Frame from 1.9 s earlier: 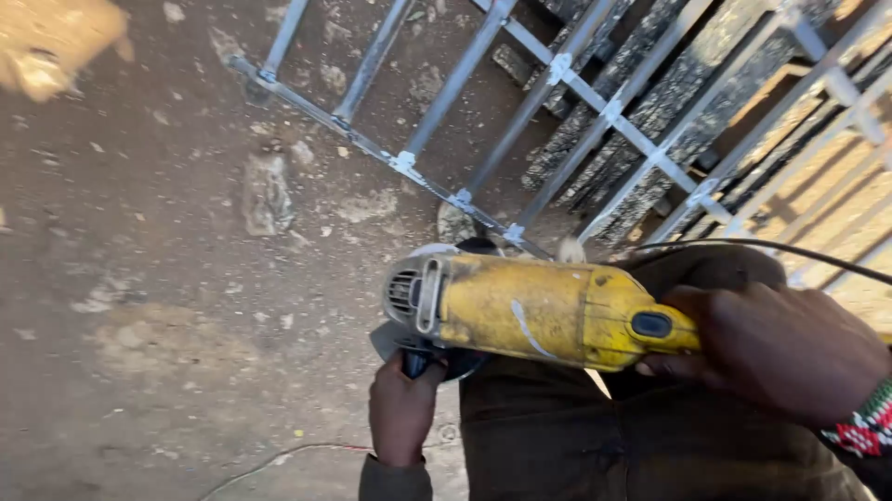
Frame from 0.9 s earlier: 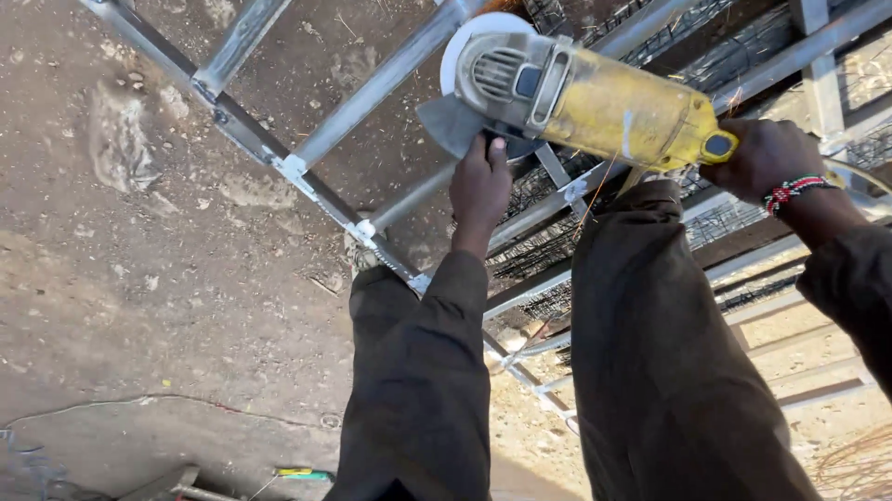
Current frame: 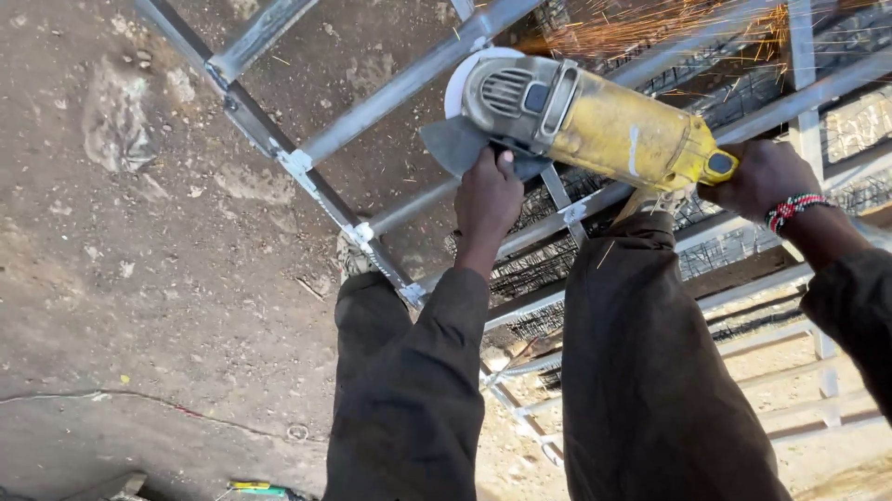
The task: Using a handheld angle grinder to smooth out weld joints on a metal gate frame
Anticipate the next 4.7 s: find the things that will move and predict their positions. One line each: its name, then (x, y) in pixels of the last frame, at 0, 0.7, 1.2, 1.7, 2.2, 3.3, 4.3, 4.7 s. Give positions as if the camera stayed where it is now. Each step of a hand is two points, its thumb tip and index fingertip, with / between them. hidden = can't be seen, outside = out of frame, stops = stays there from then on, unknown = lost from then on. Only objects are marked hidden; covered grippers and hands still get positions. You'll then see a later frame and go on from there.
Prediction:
yellow angle grinder: (592, 122) (575, 97) (571, 32) outside outside (492, 27) outside outside
left hand: (503, 158)/(508, 164) (490, 115)/(484, 121) (464, 51)/(467, 66) (419, 25)/(423, 30) (415, 28)/(426, 35) outside outside outside
right hand: (705, 192)/(714, 176) (662, 189)/(674, 167) (674, 114)/(713, 117) (634, 83)/(651, 51) (633, 96)/(666, 66) (542, 173)/(565, 177) outside/(523, 71) (455, 40)/(454, 104)

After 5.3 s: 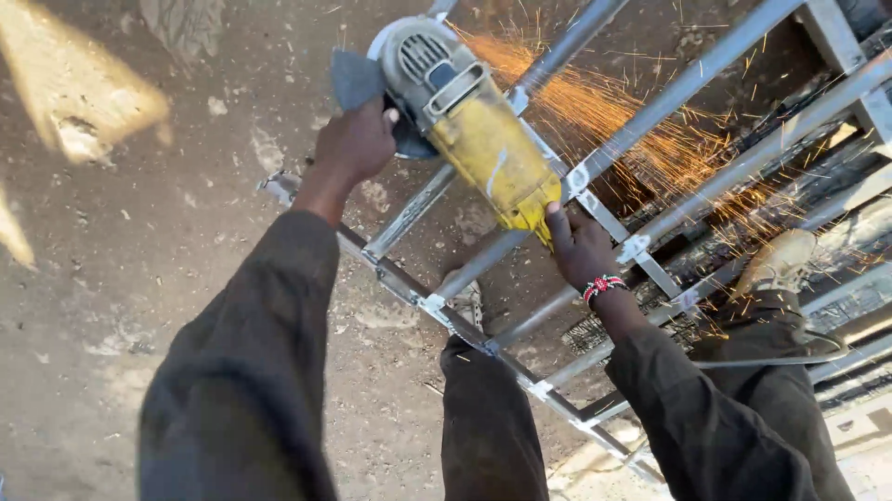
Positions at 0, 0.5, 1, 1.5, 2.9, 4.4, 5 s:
yellow angle grinder: (474, 139) (525, 123) (563, 70) (546, 88) (576, 74) (361, 227) (373, 265)
left hand: (392, 118)/(387, 118) (438, 128)/(434, 134) (481, 123)/(481, 125) (468, 141)/(460, 134) (480, 144)/(484, 140) (308, 263)/(317, 260) (316, 295)/(311, 291)
right hand: (551, 199)/(553, 243) (625, 175)/(645, 219) (700, 77)/(733, 109) (667, 93)/(712, 134) (734, 63)/(785, 99) (449, 231)/(484, 240) (450, 285)/(484, 302)

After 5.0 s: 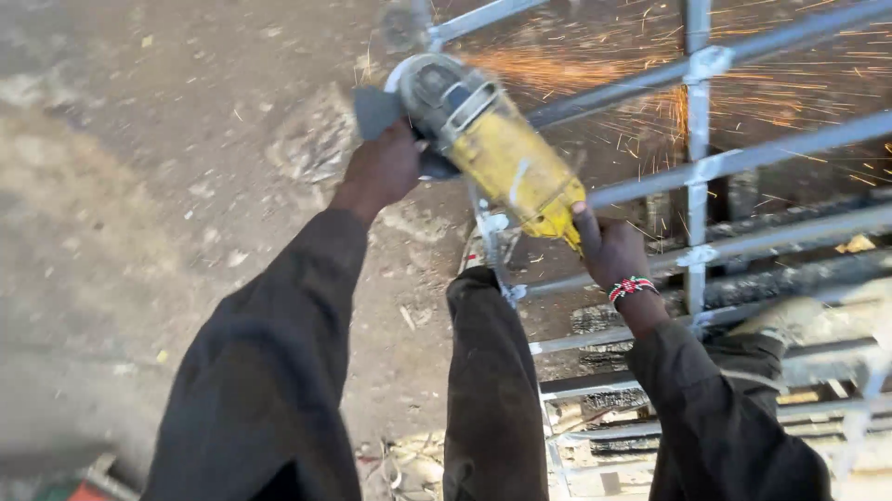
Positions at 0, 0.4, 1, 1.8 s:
yellow angle grinder: (498, 150) (496, 139) (496, 150) (501, 110)
left hand: (414, 150)/(402, 145) (425, 132)/(405, 126) (421, 153)/(406, 153) (420, 112)/(413, 109)
right hand: (576, 207)/(579, 242) (572, 206)/(569, 240) (576, 212)/(585, 248) (604, 171)/(616, 173)

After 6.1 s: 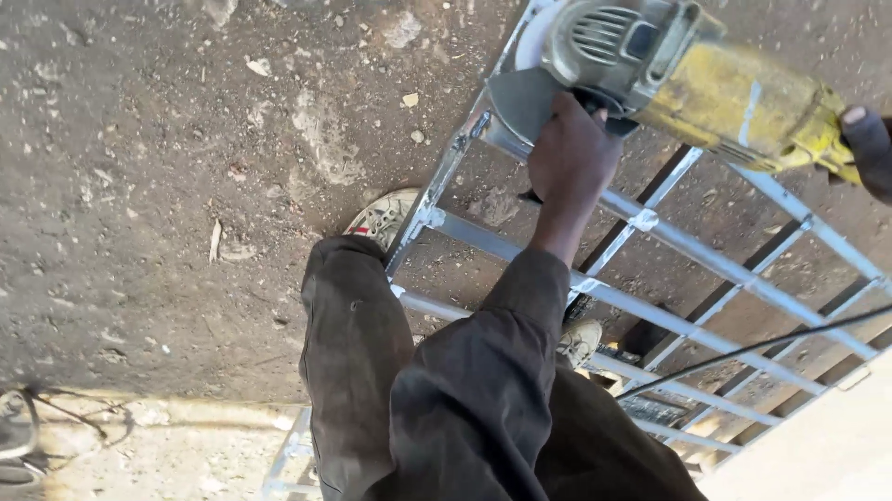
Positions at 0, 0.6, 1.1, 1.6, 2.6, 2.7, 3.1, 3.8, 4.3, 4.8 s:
yellow angle grinder: (701, 90) (716, 79) (691, 107) (644, 138) (645, 236) (632, 224) (627, 189) (649, 179) (646, 170) (644, 159)
left hand: (608, 120)/(579, 118) (624, 115)/(593, 105) (609, 133)/(576, 113) (561, 138)/(545, 124) (563, 248)/(547, 249) (550, 248)/(536, 251) (539, 232)/(528, 234) (555, 231)/(543, 234) (553, 218)/(541, 219) (558, 218)/(542, 218)

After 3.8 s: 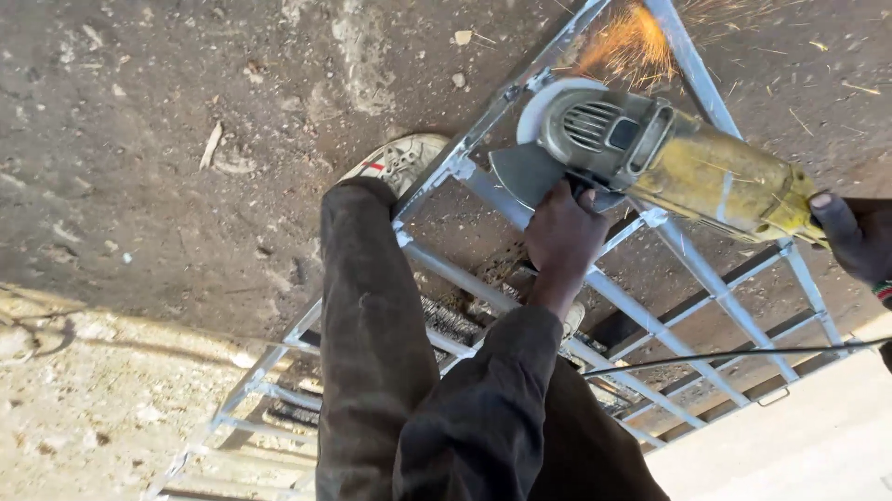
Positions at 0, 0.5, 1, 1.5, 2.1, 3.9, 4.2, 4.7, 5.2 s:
yellow angle grinder: (686, 167) (688, 157) (688, 146) (696, 145) (704, 132) (692, 135) (640, 157) (628, 178) (636, 165)
left hand: (588, 197)/(574, 199) (591, 184)/(577, 183) (597, 184)/(579, 181) (600, 176)/(583, 175) (597, 170)/(591, 163) (600, 188)/(571, 182) (566, 208)/(543, 197) (557, 228)/(529, 216) (562, 216)/(533, 207)
right hand: (815, 196)/(808, 219) (822, 185)/(821, 222) (825, 179)/(842, 224) (822, 174)/(840, 213) (835, 168)/(835, 185) (835, 146)/(836, 154) (772, 170)/(773, 169) (752, 184)/(760, 174) (759, 179)/(760, 183)

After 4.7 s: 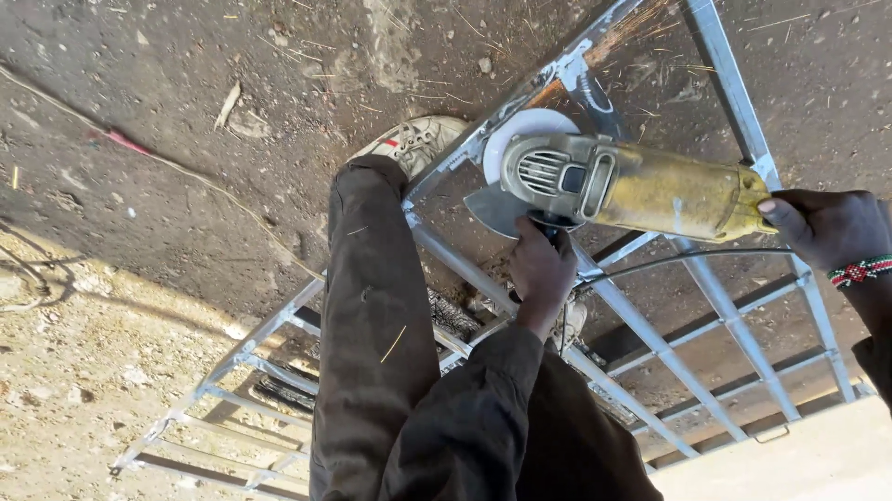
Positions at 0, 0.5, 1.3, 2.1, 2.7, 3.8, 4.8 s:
yellow angle grinder: (636, 188) (645, 175) (581, 225) (604, 225) (616, 186) (701, 158) (601, 347)
left hand: (558, 231)/(531, 216) (564, 219)/(536, 208) (512, 251)/(487, 237) (531, 243)/(509, 226) (543, 213)/(519, 196) (615, 184)/(580, 161) (609, 318)/(598, 299)
right hand: (763, 205)/(771, 197) (770, 200)/(771, 205) (680, 258)/(678, 261) (692, 270)/(686, 292) (722, 225)/(720, 231) (833, 204)/(826, 229) (579, 409)/(549, 426)

